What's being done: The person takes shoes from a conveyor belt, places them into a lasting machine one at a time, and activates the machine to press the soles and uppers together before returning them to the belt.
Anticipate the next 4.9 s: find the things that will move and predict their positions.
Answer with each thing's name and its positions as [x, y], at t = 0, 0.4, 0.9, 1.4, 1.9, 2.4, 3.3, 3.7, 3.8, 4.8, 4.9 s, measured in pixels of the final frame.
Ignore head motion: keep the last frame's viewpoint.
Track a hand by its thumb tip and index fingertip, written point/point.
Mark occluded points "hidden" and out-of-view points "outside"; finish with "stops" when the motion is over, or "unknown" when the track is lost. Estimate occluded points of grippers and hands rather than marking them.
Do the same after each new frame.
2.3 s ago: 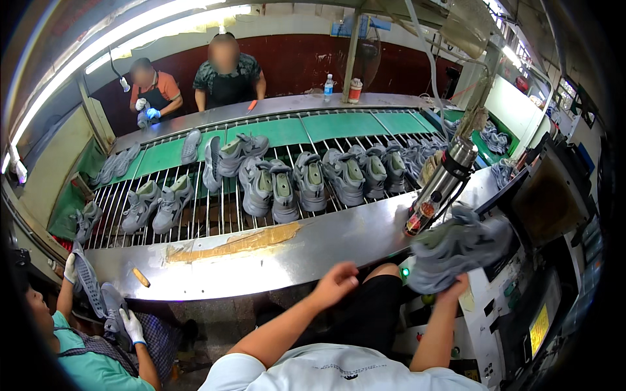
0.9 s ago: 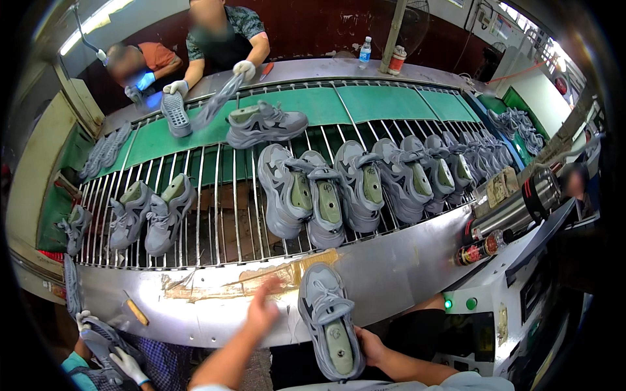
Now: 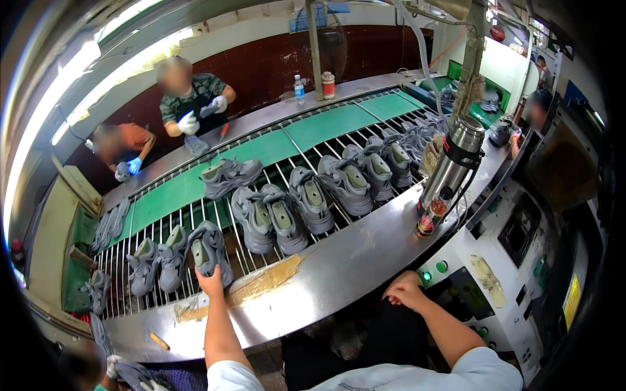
gray sneaker with green last: [209, 252] [221, 239] stops
gray sneaker with green last: [231, 177] [231, 177] [233, 180] [230, 184] [225, 182] [243, 273] [540, 227] [527, 229] [528, 229] hidden hidden
left hand: [217, 266]/[197, 263] [205, 238]/[189, 221] [228, 177]/[218, 165] [225, 193]/[212, 175] [218, 192]/[208, 176] [231, 309]/[219, 290] [314, 295]/[314, 296] [332, 296]/[331, 292] [347, 296]/[344, 287] [339, 325]/[344, 322] [332, 331]/[336, 328]
right hand: [389, 292]/[387, 296] [407, 284]/[409, 285] [415, 290]/[418, 291] [406, 285]/[409, 287] [403, 288]/[406, 289] [353, 324]/[361, 287] [550, 214]/[560, 214] [531, 213]/[541, 219] [531, 217]/[541, 223] unknown

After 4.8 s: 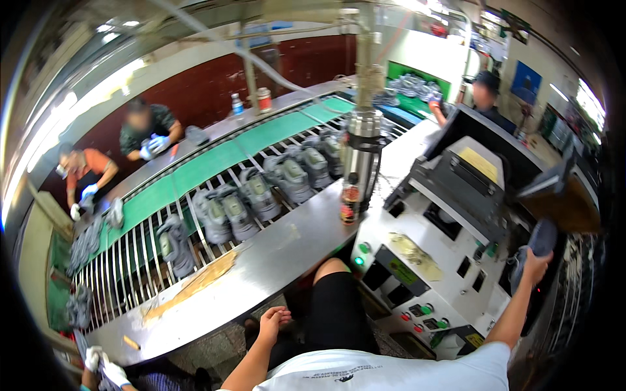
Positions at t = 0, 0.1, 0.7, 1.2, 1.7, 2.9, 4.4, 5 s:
gray sneaker with green last: [533, 254] [540, 252] [295, 272] [167, 327] [149, 264] [154, 254] stops
gray sneaker with green last: hidden hidden hidden hidden hidden [122, 233] [114, 246] [115, 256]
gray sneaker with green last: [211, 216] [211, 216] [211, 216] [211, 216] [211, 216] [215, 203] [270, 197] [270, 197]
left hand: [280, 312]/[285, 309] [275, 319]/[280, 316] [285, 329]/[273, 291] [179, 346]/[161, 342] [158, 276]/[143, 276] [219, 214]/[218, 210] [114, 254]/[120, 254] [117, 267]/[121, 268]
right hand: [534, 251]/[552, 251] [534, 258]/[553, 262] [333, 290]/[321, 271] [270, 292]/[266, 285] [328, 271]/[331, 272] [325, 271]/[329, 272] [268, 301]/[269, 302] [271, 304]/[273, 305]

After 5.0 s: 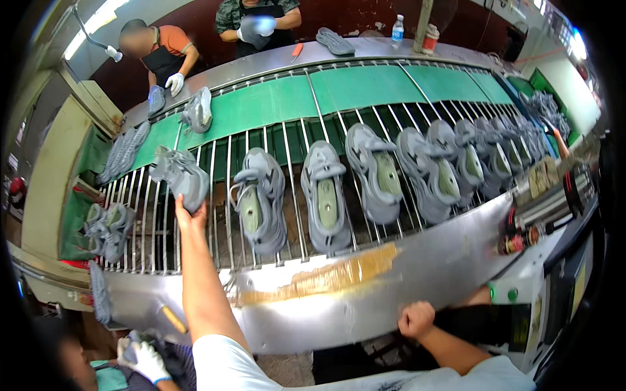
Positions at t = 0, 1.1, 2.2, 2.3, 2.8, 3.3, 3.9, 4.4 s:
gray sneaker with green last: [182, 177] [459, 384] hidden hidden hidden hidden hidden hidden
left hand: [180, 192]/[186, 191] [438, 343]/[440, 335] [412, 271]/[397, 264] [412, 271]/[397, 264] [412, 271]/[398, 265] [483, 348]/[479, 344] [478, 311]/[472, 309] [367, 282]/[360, 286]
right hand: [406, 317]/[409, 320] [476, 360]/[464, 368] unknown

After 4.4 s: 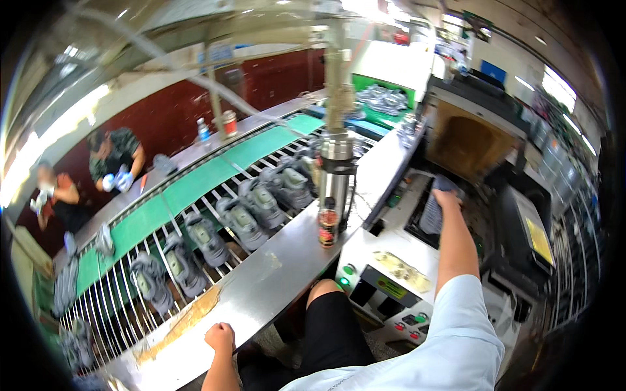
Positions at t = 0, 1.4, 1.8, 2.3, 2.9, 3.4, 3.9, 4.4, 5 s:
gray sneaker with green last: [437, 205] [157, 376] [136, 333] [130, 306] stops
left hand: [221, 326]/[221, 332] [165, 390]/[152, 384] [146, 342]/[130, 344] [139, 316]/[125, 315] [155, 283]/[137, 272] [150, 285]/[139, 271] [192, 337]/[177, 332] [194, 339]/[180, 335] [192, 341]/[180, 337]
right hand: [432, 192]/[454, 190] [284, 303]/[276, 292] [383, 258]/[382, 258] [345, 316]/[347, 326] [312, 319]/[325, 330] [312, 320]/[327, 331] [314, 319]/[327, 329] [317, 324]/[328, 333] [324, 324]/[335, 333]

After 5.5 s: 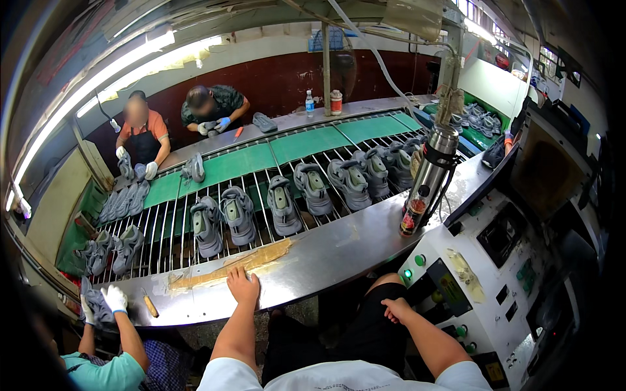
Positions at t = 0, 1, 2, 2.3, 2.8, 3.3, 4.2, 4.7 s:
gray sneaker with green last: hidden [559, 296] [565, 311] [541, 310] [225, 278] [188, 261] [193, 221] [193, 221]
left hand: [253, 276]/[242, 268] [246, 274]/[238, 267] [249, 281]/[246, 276] [310, 297]/[305, 289] [225, 312]/[234, 294] [201, 277]/[183, 274] [177, 248]/[173, 238] [165, 240]/[157, 230]
right hand: [383, 302]/[387, 314] [501, 314]/[508, 309] unknown

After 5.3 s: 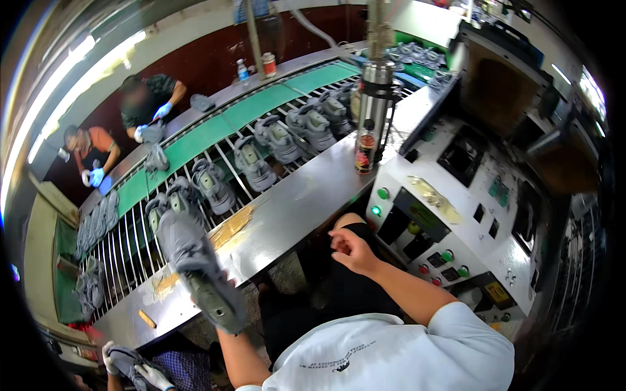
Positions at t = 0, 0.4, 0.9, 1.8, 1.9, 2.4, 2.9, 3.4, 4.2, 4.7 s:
gray sneaker with green last: [201, 269] [441, 211] [552, 234] [534, 212] [534, 213] [532, 203] [531, 210] [531, 210] hidden hidden
left hand: [201, 290]/[204, 271] [336, 220]/[336, 223] [304, 197]/[305, 200] [299, 198]/[296, 200] [300, 198]/[297, 200] [304, 201]/[305, 203] [444, 279]/[443, 280] [350, 193]/[348, 199] [297, 200]/[293, 207] [297, 199]/[294, 205]
right hand: [334, 257]/[331, 235] [453, 228]/[443, 207] [552, 251]/[572, 234] [529, 198]/[541, 197] [528, 205]/[541, 203] [522, 216]/[536, 208] [498, 320]/[493, 320] [391, 238]/[392, 240] [480, 152]/[481, 155] [476, 156]/[479, 156]

